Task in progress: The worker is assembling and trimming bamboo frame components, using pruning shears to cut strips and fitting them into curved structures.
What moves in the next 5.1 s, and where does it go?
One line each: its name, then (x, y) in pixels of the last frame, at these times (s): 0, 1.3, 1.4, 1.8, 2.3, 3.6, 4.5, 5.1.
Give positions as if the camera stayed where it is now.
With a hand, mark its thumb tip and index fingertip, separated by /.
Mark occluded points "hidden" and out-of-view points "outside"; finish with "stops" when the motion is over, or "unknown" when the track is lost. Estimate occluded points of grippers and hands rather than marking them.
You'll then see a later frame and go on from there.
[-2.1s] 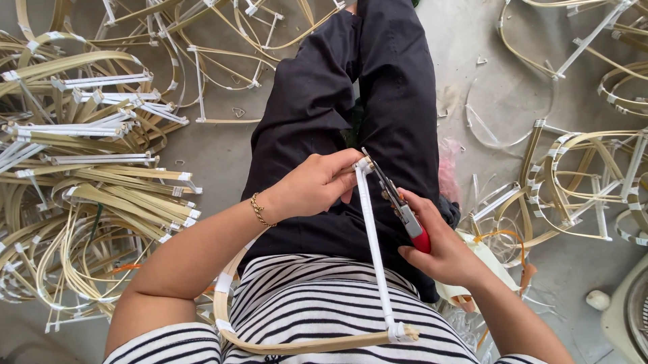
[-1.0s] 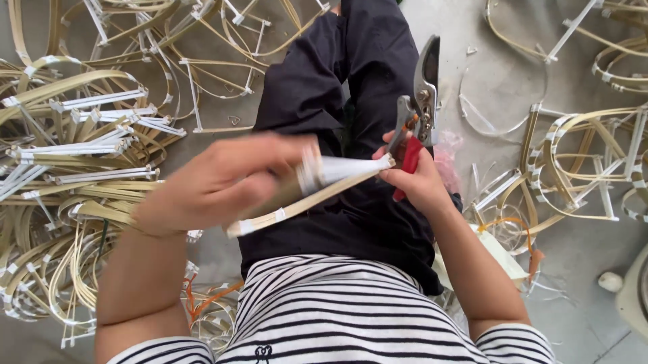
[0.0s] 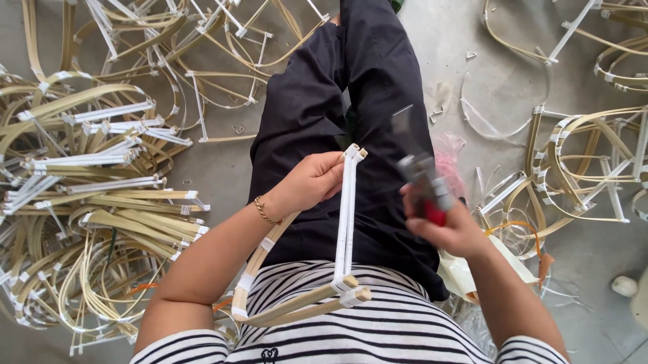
U-shaped bamboo frame with white crossbar: (309, 248) (306, 246) (310, 223) (348, 163) (354, 123) (366, 52) (425, 96) (419, 55)
red-handled pruning shears: (422, 177) (405, 169) (430, 157) (448, 160) (420, 152) hidden hidden hidden
dark grey work glove with red trim: (457, 209) (457, 209) (457, 209) (457, 209) (471, 188) (427, 72) outside (470, 81)
left hand: (350, 163)/(354, 180) (348, 162)/(363, 162) (346, 148)/(358, 150) (307, 128)/(301, 95) (303, 166)/(304, 142) (343, 131)/(354, 113) (372, 152)/(384, 134) (338, 133)/(323, 95)
right hand: (408, 230)/(398, 201) (395, 204)/(398, 188) (410, 205)/(416, 166) (433, 183)/(453, 173) (447, 195)/(463, 185) (378, 107)/(387, 89) (451, 18)/(454, 35) (402, 107)/(397, 98)

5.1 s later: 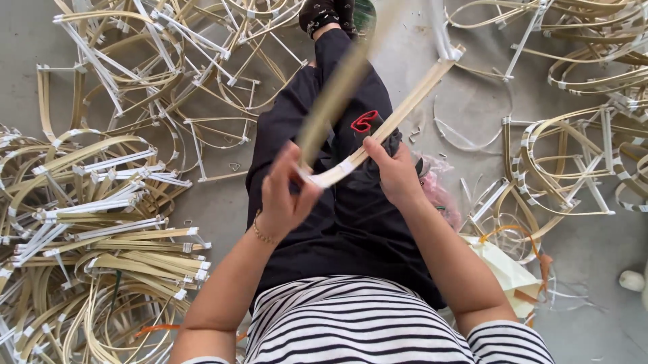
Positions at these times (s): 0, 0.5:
U-shaped bamboo frame with white crossbar: (375, 101) (372, 119)
dark grey work glove with red trim: (379, 140) (355, 153)
left hand: (312, 178)/(292, 148) (339, 186)/(352, 160)
right hand: (371, 145)/(366, 137) (388, 131)/(383, 113)

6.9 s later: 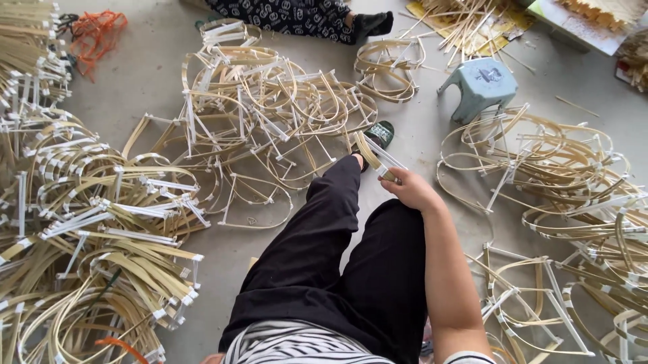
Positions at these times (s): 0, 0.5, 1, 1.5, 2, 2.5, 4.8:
U-shaped bamboo frame with white crossbar: (377, 159) (382, 156) (381, 170) (380, 171) (371, 187) (367, 178) (350, 175)
right hand: (382, 185)/(383, 181) (386, 183)/(387, 178) (386, 191)/(387, 184) (388, 187)/(389, 181) (385, 188)/(385, 179) (381, 184)/(381, 176) (358, 182)/(360, 172)

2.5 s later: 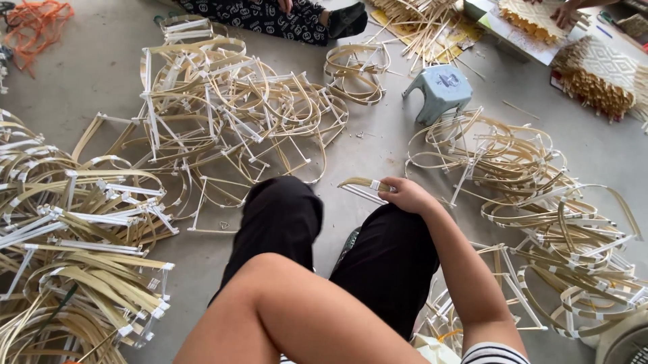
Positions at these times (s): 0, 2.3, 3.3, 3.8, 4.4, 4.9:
U-shaped bamboo frame with white crossbar: (364, 189) (348, 187) (372, 130) (389, 148) (371, 158) (415, 157)
left hand: outside (309, 279)/(304, 288) (342, 167)/(341, 164) (334, 172)/(340, 162) (328, 164)/(335, 168) (338, 167)/(341, 160)
right hand: (380, 197)/(379, 187) (358, 195)/(358, 183) (354, 196)/(346, 182) (392, 168)/(423, 140) (367, 195)/(373, 177) (419, 180)/(417, 171)

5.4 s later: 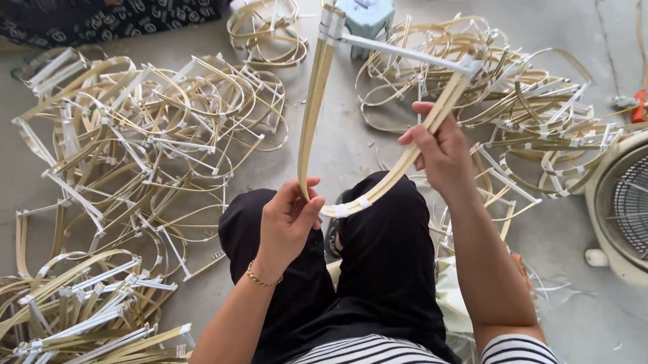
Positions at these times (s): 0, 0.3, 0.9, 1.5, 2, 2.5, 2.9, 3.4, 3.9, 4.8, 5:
U-shaped bamboo frame with white crossbar: (377, 116) (356, 132) (320, 217) (312, 223) (328, 221) (300, 238) (302, 244) (295, 181) (321, 197) (310, 209) (296, 236)
left hand: (322, 199)/(319, 180) (354, 246)/(355, 209) (309, 219)/(308, 194) (294, 222)/(290, 209) (310, 224)/(304, 208) (267, 225)/(278, 226) (290, 242)/(289, 256) (292, 241)/(284, 248) (246, 218)/(232, 241) (261, 185)/(271, 185) (253, 193)/(261, 189)
right hand: (419, 124)/(416, 107) (399, 128)/(389, 115) (340, 205)/(332, 189) (338, 213)/(336, 199) (355, 208)/(353, 189) (325, 237)/(325, 238) (320, 240)/(330, 246) (355, 191)/(348, 214) (361, 181)/(352, 192) (353, 249)/(343, 243) (361, 261)/(344, 231)

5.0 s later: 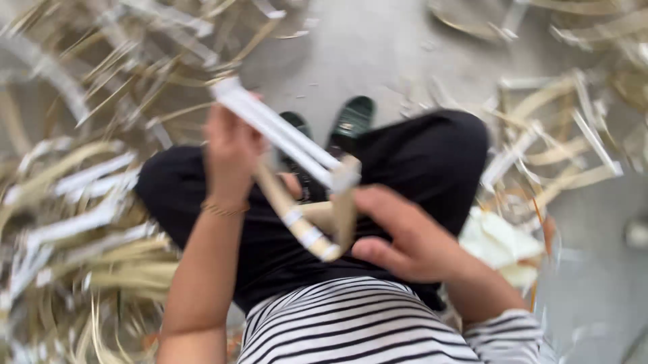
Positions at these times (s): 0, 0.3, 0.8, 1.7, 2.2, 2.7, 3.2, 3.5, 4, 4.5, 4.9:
U-shaped bamboo frame with white crossbar: (294, 172) (226, 207) (233, 193) (286, 245) (296, 286) (292, 289) (287, 294) (290, 289) (286, 272) (270, 187) (293, 245)
red-handled pruning shears: hidden (411, 159) (402, 158) (429, 176) (460, 199) (419, 205) (395, 210) (390, 205) (382, 188) (405, 130) (357, 116)
left hand: (242, 108)/(254, 102) (246, 126)/(256, 133) (270, 139)/(279, 154) (334, 170)/(341, 170) (342, 192)/(360, 184) (334, 190)/(351, 182) (331, 192)/(351, 176) (332, 194)/(346, 176) (324, 181)/(342, 168) (207, 117)/(195, 75) (322, 193)/(330, 146)
right hand: (359, 239)/(347, 196) (477, 181)/(482, 174) (407, 173)/(415, 168) (415, 225)/(450, 147) (423, 252)/(418, 232) (414, 263)/(399, 235) (409, 264)/(390, 192) (401, 254)/(387, 186) (392, 219)/(384, 184) (371, 193)/(370, 152) (347, 185)/(339, 149)

